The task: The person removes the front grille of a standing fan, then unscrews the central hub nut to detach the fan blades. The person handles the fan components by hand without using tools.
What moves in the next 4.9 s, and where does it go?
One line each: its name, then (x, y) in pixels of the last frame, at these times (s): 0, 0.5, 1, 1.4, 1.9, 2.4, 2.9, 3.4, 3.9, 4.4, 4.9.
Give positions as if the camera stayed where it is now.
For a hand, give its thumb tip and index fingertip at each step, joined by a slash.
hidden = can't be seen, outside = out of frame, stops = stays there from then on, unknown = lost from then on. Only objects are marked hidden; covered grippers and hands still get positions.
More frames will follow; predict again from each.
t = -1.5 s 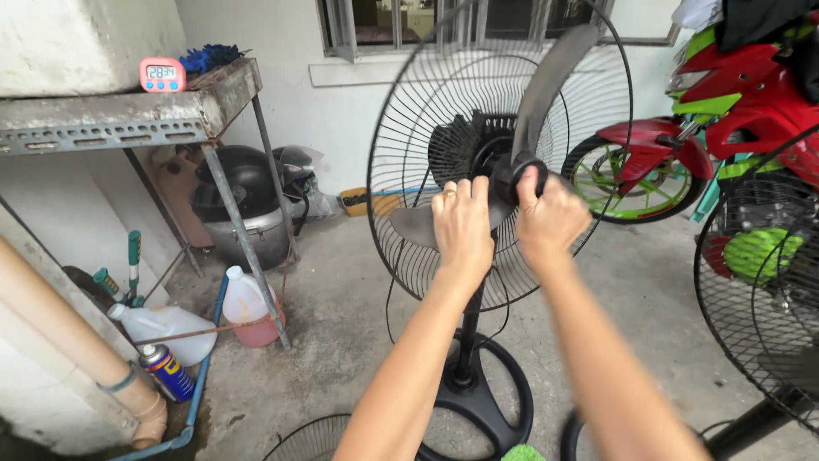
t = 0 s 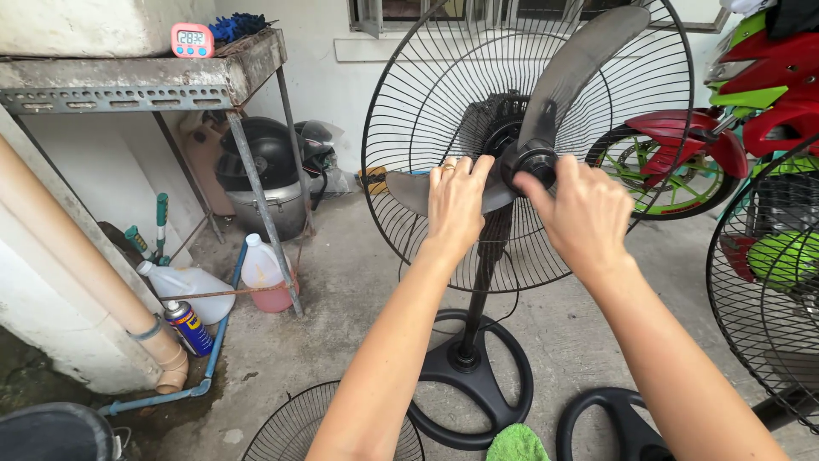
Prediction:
left hand: (469, 211)/(487, 160) (466, 210)/(487, 160) (468, 210)/(488, 159) (467, 203)/(492, 157) (468, 197)/(494, 156) (466, 187)/(493, 156) (471, 184)/(495, 152) (464, 193)/(491, 153) (469, 210)/(492, 155) (463, 200)/(487, 157) (459, 197)/(488, 154)
right hand: (520, 188)/(556, 169) (517, 194)/(549, 160) (512, 195)/(551, 152) (521, 181)/(563, 186) (522, 176)/(569, 158) (516, 186)/(564, 180) (558, 153)/(530, 202) (525, 186)/(565, 165) (515, 195)/(545, 154) (558, 162)/(528, 198) (512, 183)/(556, 162)

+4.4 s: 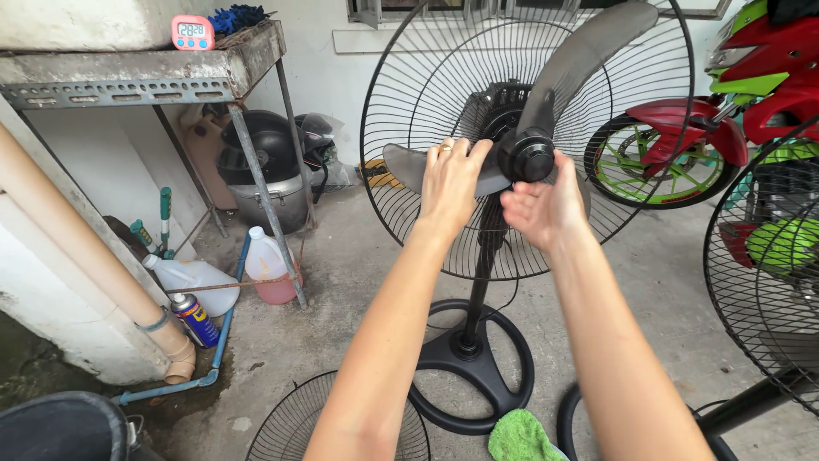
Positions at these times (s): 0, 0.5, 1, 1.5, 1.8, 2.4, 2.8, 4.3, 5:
left hand: (463, 187)/(486, 142) (458, 183)/(487, 139) (457, 179)/(487, 137) (468, 166)/(498, 138) (463, 168)/(496, 130) (460, 171)/(491, 130) (453, 174)/(488, 136) (508, 170)/(521, 118) (522, 149)/(499, 147)
right hand: (557, 147)/(527, 184) (511, 168)/(556, 147) (513, 166)/(564, 137) (540, 141)/(550, 173) (538, 147)/(571, 152) (527, 180)/(553, 151) (543, 176)/(543, 156) (535, 156)/(551, 163) (542, 158)/(559, 157)

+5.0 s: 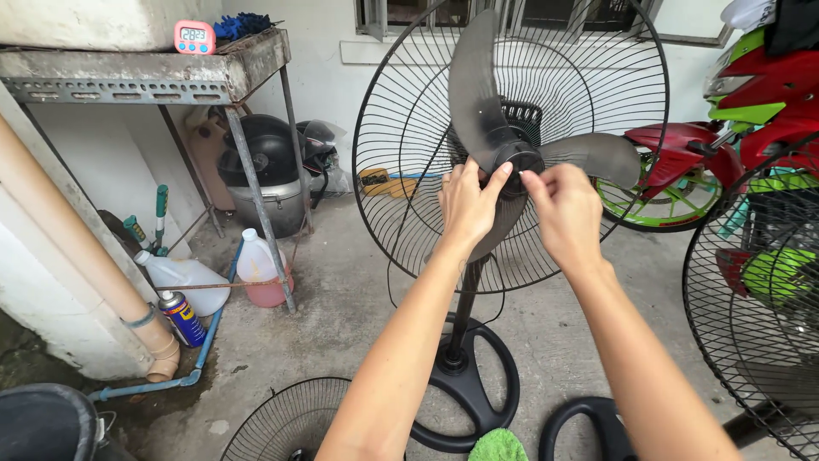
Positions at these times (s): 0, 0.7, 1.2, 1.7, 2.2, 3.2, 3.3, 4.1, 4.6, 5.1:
left hand: (510, 168)/(489, 166) (508, 156)/(509, 157) (486, 149)/(463, 141) (513, 166)/(489, 143) (531, 173)/(491, 148) (510, 159)/(510, 159) (510, 160)/(508, 162) (511, 163)/(511, 162) (496, 178)/(490, 181) (513, 152)/(499, 141)
right hand: (529, 178)/(547, 179) (527, 172)/(525, 184) (506, 197)/(532, 137) (515, 188)/(523, 151) (522, 184)/(520, 145) (516, 193)/(527, 132) (514, 194)/(538, 170) (522, 180)/(533, 193) (515, 182)/(531, 191) (525, 169)/(534, 184)

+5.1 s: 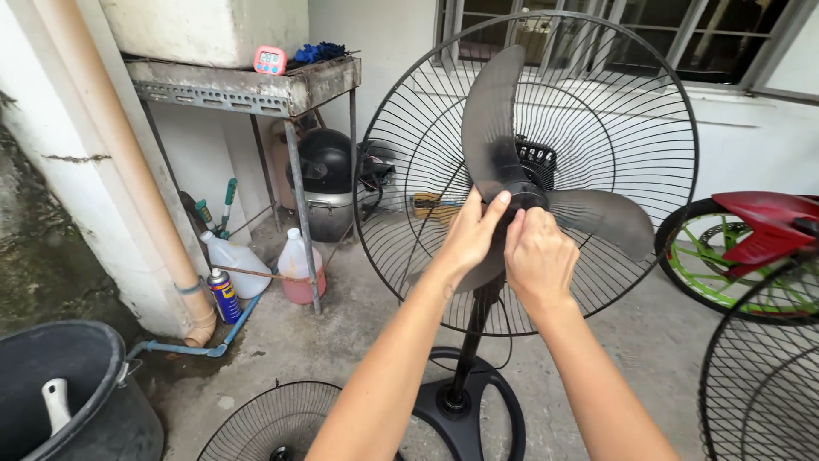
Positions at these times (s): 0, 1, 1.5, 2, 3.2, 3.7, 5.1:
grey three-blade fan propeller: (521, 202) (488, 215) (478, 217) (494, 213) (500, 224) (495, 223) (490, 222)
black standing fan with rear grille: (498, 243) (464, 253) (454, 255) (459, 251) (468, 255) stops
left hand: (506, 192)/(502, 180) (331, 126)/(340, 148) (321, 149)/(329, 168) (336, 156)/(324, 154) (483, 230)/(493, 191) (441, 236)/(417, 192) (486, 213)/(481, 202)
right hand: (519, 211)/(526, 228) (492, 226)/(501, 236) (438, 232)/(513, 183) (458, 214)/(509, 189) (487, 254)/(492, 191) (485, 248)/(534, 203) (498, 231)/(514, 246)

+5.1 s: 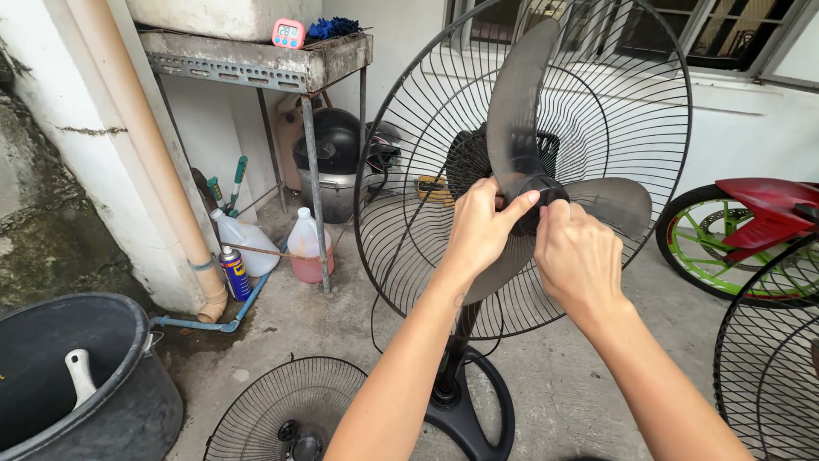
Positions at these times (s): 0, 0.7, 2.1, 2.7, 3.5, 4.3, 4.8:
grey three-blade fan propeller: (535, 204) (535, 201) (518, 200) (524, 200) (535, 196) stops
black standing fan with rear grille: (486, 246) (486, 246) (486, 246) (498, 240) (495, 230) (502, 242) (502, 242)
left hand: (535, 195)/(525, 184) (515, 210)/(512, 191) (538, 211)/(523, 190) (526, 184)/(525, 167) (537, 177)/(533, 161) (526, 177)/(526, 167) (565, 217)/(534, 182)
right hand: (542, 212)/(558, 228) (547, 214)/(560, 226) (544, 224)/(536, 208) (632, 269)/(627, 270) (626, 275)/(610, 274) (573, 217)/(603, 186) (555, 214)/(556, 166)

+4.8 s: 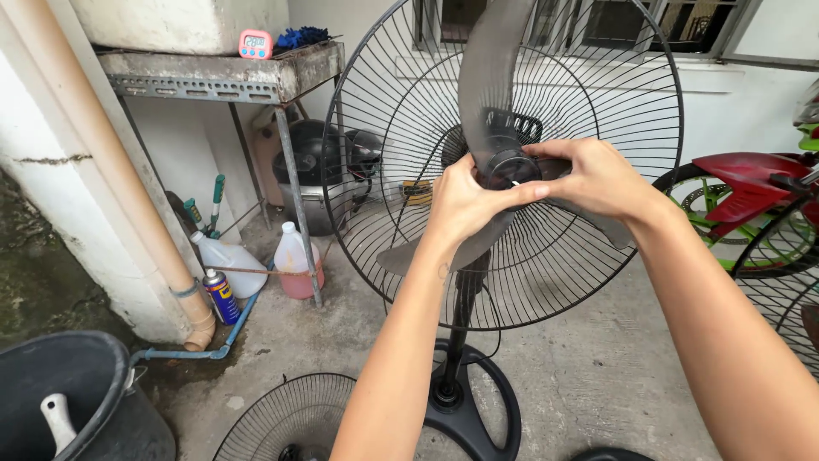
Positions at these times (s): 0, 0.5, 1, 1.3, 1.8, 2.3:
grey three-blade fan propeller: (511, 174) (515, 176) (513, 177) (511, 179) (505, 191) (494, 183)
left hand: (541, 194)/(507, 164) (539, 182)/(513, 162) (545, 199)/(511, 165) (544, 209)/(506, 169) (541, 224)/(497, 172) (484, 182)/(493, 197)
right hand: (532, 195)/(528, 147) (534, 190)/(535, 152) (528, 194)/(534, 157) (520, 202)/(529, 154) (512, 218)/(523, 162) (446, 192)/(506, 167)

